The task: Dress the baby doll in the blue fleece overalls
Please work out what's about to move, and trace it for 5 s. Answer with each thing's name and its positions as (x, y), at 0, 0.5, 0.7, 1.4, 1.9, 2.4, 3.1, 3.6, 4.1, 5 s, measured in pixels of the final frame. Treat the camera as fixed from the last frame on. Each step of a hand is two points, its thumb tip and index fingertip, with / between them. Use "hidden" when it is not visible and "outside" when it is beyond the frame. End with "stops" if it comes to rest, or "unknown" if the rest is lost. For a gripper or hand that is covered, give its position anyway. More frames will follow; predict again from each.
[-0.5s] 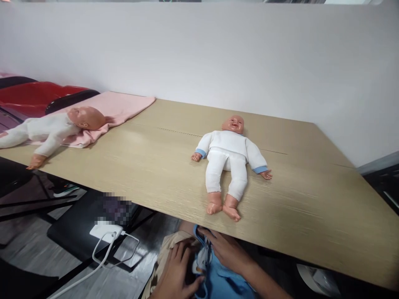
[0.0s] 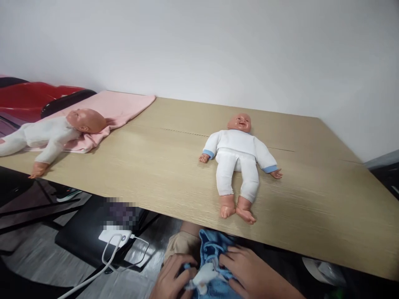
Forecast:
blue fleece overalls: (213, 267) (232, 277) (255, 283) (270, 235) (256, 235) (255, 224) (239, 211) (233, 213) (235, 217) (235, 188)
left hand: (193, 281)/(199, 272) outside/(240, 288) (239, 266)/(262, 264) (258, 204)/(252, 197) (245, 213)/(248, 201) (230, 203)/(236, 200) (233, 209)/(230, 200) (218, 201)/(214, 196) (218, 205)/(221, 194) (220, 183)/(216, 175)
right hand: (229, 277)/(217, 266) outside/(254, 281) outside/(257, 268) unknown

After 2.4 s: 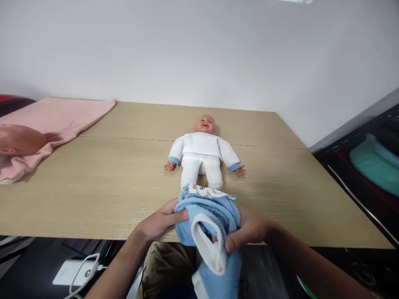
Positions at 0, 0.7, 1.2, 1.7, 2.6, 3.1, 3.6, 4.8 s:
blue fleece overalls: (209, 233) (196, 220) (199, 219) (201, 223) (198, 194) (201, 197) (208, 198) (212, 193)
left hand: (186, 213)/(197, 207) (190, 220)/(190, 210) (184, 209)/(181, 204) (184, 214)/(187, 201) (181, 192)/(181, 182) (172, 171)/(174, 176) (203, 182)/(196, 177) (210, 191)/(212, 184)
right hand: (229, 252)/(203, 228) (197, 213)/(190, 195) (197, 210)/(192, 201) unknown

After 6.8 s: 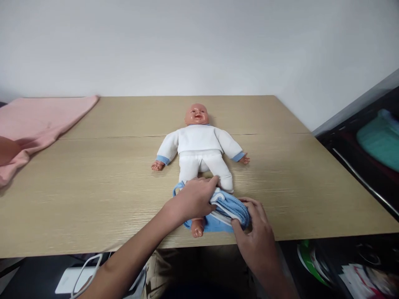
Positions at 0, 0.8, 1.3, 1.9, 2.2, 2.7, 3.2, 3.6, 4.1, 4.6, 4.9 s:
blue fleece overalls: (221, 211) (213, 211) (211, 198) (201, 195) (200, 189) (203, 174) (200, 167) (201, 170) (200, 171) (196, 163) (197, 166)
left hand: (210, 203)/(217, 190) (209, 201)/(222, 184) (212, 205)/(204, 197) (181, 191)/(176, 188) (177, 182)/(177, 188) (181, 153)/(178, 157) (181, 143)/(176, 149) (178, 156)/(179, 159) (179, 156)/(178, 158) (182, 139)/(181, 145) (175, 152)/(175, 153)
right hand: (237, 215)/(236, 205) (219, 213)/(224, 205) (226, 193)/(225, 188) (223, 180)/(223, 179) (218, 171)/(219, 170) (215, 152)/(217, 151) (209, 139)/(212, 141) (221, 151)/(223, 157) (218, 151)/(221, 153) (205, 137)/(210, 141) (217, 146)/(217, 149)

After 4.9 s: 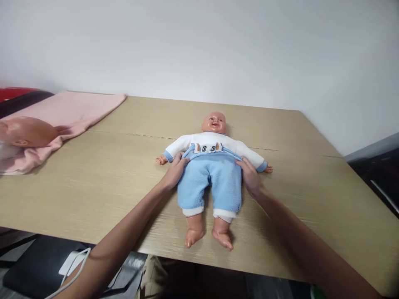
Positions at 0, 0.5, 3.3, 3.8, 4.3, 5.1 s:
left hand: (189, 158)/(189, 158) (193, 151)/(193, 152) (183, 151)/(188, 153) (182, 145)/(184, 151) (188, 143)/(190, 149) (185, 144)/(187, 147)
right hand: (233, 158)/(232, 162) (230, 152)/(225, 154) (240, 154)/(232, 155) (240, 156)/(233, 156) (245, 152)/(242, 160) (185, 142)/(177, 138)

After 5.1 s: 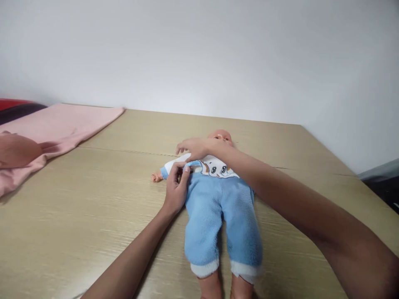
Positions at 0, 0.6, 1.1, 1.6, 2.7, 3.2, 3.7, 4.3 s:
baby doll in white top with blue cuffs: (219, 187) (220, 187) (217, 190) (219, 190) (226, 190) (226, 187) (230, 189) (231, 187)
blue fleece overalls: (221, 209) (220, 210) (216, 211) (218, 211) (229, 214) (228, 210) (233, 210) (233, 210)
left hand: (188, 166)/(190, 169) (189, 177)/(190, 175) (174, 167)/(177, 166) (182, 159)/(182, 163) (205, 154)/(200, 154) (205, 156)/(201, 154) (216, 157)/(212, 159) (204, 168)/(204, 163)
right hand: (187, 160)/(178, 155) (200, 152)/(186, 146) (199, 159)/(188, 159) (197, 153)/(195, 161) (208, 155)/(213, 159) (213, 153)/(218, 153) (219, 154)/(224, 154) (229, 154)/(232, 155)

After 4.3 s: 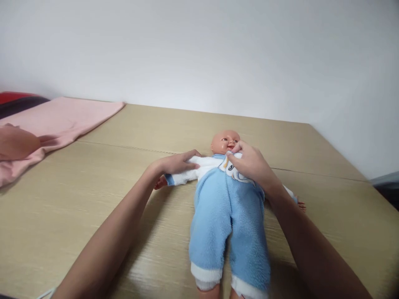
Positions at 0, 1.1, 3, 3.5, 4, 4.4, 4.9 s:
left hand: (201, 167)/(201, 161) (254, 173)/(252, 167) (254, 163)/(247, 164) (245, 156)/(246, 156) (234, 155)/(240, 154) (235, 156)/(239, 153) (198, 172)/(199, 173)

